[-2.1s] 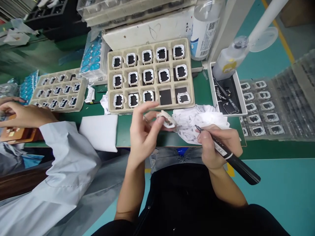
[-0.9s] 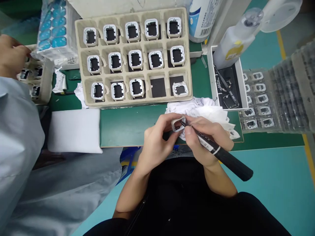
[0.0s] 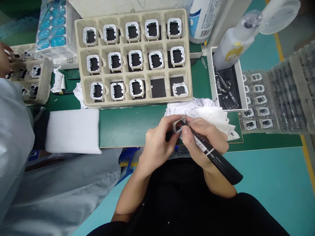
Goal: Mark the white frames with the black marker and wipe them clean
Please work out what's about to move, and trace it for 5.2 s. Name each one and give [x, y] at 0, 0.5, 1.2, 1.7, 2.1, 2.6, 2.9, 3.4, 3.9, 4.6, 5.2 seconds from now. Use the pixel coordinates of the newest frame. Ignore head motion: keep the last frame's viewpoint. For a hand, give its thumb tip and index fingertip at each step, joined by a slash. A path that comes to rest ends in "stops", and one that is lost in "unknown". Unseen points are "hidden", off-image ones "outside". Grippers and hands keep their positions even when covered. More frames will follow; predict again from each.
white square frame: [179, 125] [179, 125] [179, 125] [178, 125] [178, 126] [179, 125] [179, 126] [180, 126] [176, 125] [174, 126] [166, 127]
black marker: [214, 154] [218, 150] [214, 152] [219, 153] [218, 153] [216, 153] [216, 153] [215, 154] [231, 160] stops
left hand: [178, 131]/[182, 118] [179, 131]/[181, 118] [178, 132]/[181, 118] [186, 134]/[181, 119] [184, 134]/[181, 119] [180, 133]/[181, 119] [179, 133]/[181, 119] [181, 133]/[183, 120] [185, 138]/[178, 117] [184, 135]/[176, 121] [179, 143]/[164, 118]
right hand: [182, 127]/[183, 131] [183, 125]/[186, 130] [181, 126]/[183, 130] [185, 129]/[188, 133] [183, 128]/[187, 133] [183, 127]/[185, 132] [183, 127]/[185, 132] [183, 128]/[185, 131] [199, 133]/[205, 134] [194, 134]/[201, 136] [196, 134]/[204, 135]

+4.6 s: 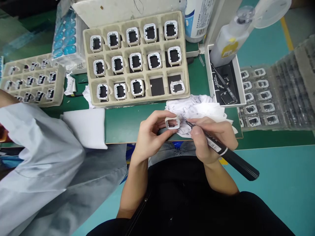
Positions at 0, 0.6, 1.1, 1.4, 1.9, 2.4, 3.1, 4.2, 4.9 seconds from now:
white square frame: [172, 123] [164, 123] [166, 124] [168, 122] [169, 121] [176, 122] [187, 115] [173, 107] [197, 117]
black marker: [224, 151] [225, 151] [225, 151] [225, 150] [225, 150] [242, 156] [222, 147] [246, 156] [236, 157]
stained white cloth: [196, 112] [196, 112] [196, 112] [196, 112] [196, 112] [196, 112] [199, 119] [205, 119] [213, 122]
left hand: [182, 131]/[174, 117] [176, 137]/[163, 114] [176, 142]/[166, 115] [180, 137]/[168, 112] [180, 131]/[170, 112] [180, 132]/[178, 116] [202, 129]/[187, 106] [189, 115]/[170, 98] [210, 132]/[193, 104]
right hand: [190, 129]/[197, 129] [193, 129]/[200, 129] [193, 127]/[199, 129] [195, 127]/[200, 128] [195, 127]/[200, 128] [207, 126]/[213, 117] [208, 123]/[216, 121] [215, 127]/[232, 131] [209, 137]/[233, 133]

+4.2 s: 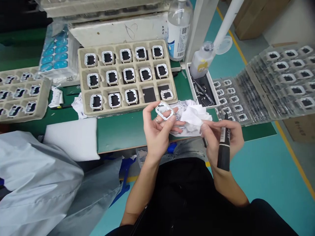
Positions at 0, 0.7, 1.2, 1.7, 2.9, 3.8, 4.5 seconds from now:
white square frame: [165, 111] [185, 116] [190, 122] [191, 124] [181, 121] [184, 124] [187, 125]
black marker: [224, 143] [218, 145] [215, 132] hidden [220, 135] hidden [222, 52]
stained white cloth: [191, 118] [197, 119] [188, 115] hidden [190, 116] hidden [205, 103]
left hand: [178, 116]/[161, 104] [196, 127]/[180, 106] [200, 135]/[188, 113] [199, 137]/[188, 115] [190, 129]/[180, 115] [190, 130]/[185, 117] [191, 132]/[190, 117]
right hand: [200, 124]/[212, 125] [196, 133]/[212, 126] [202, 126]/[207, 117] unknown

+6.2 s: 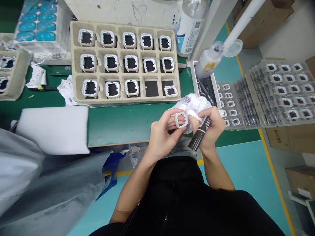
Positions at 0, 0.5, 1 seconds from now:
black marker: [200, 132] [207, 134] [202, 135]

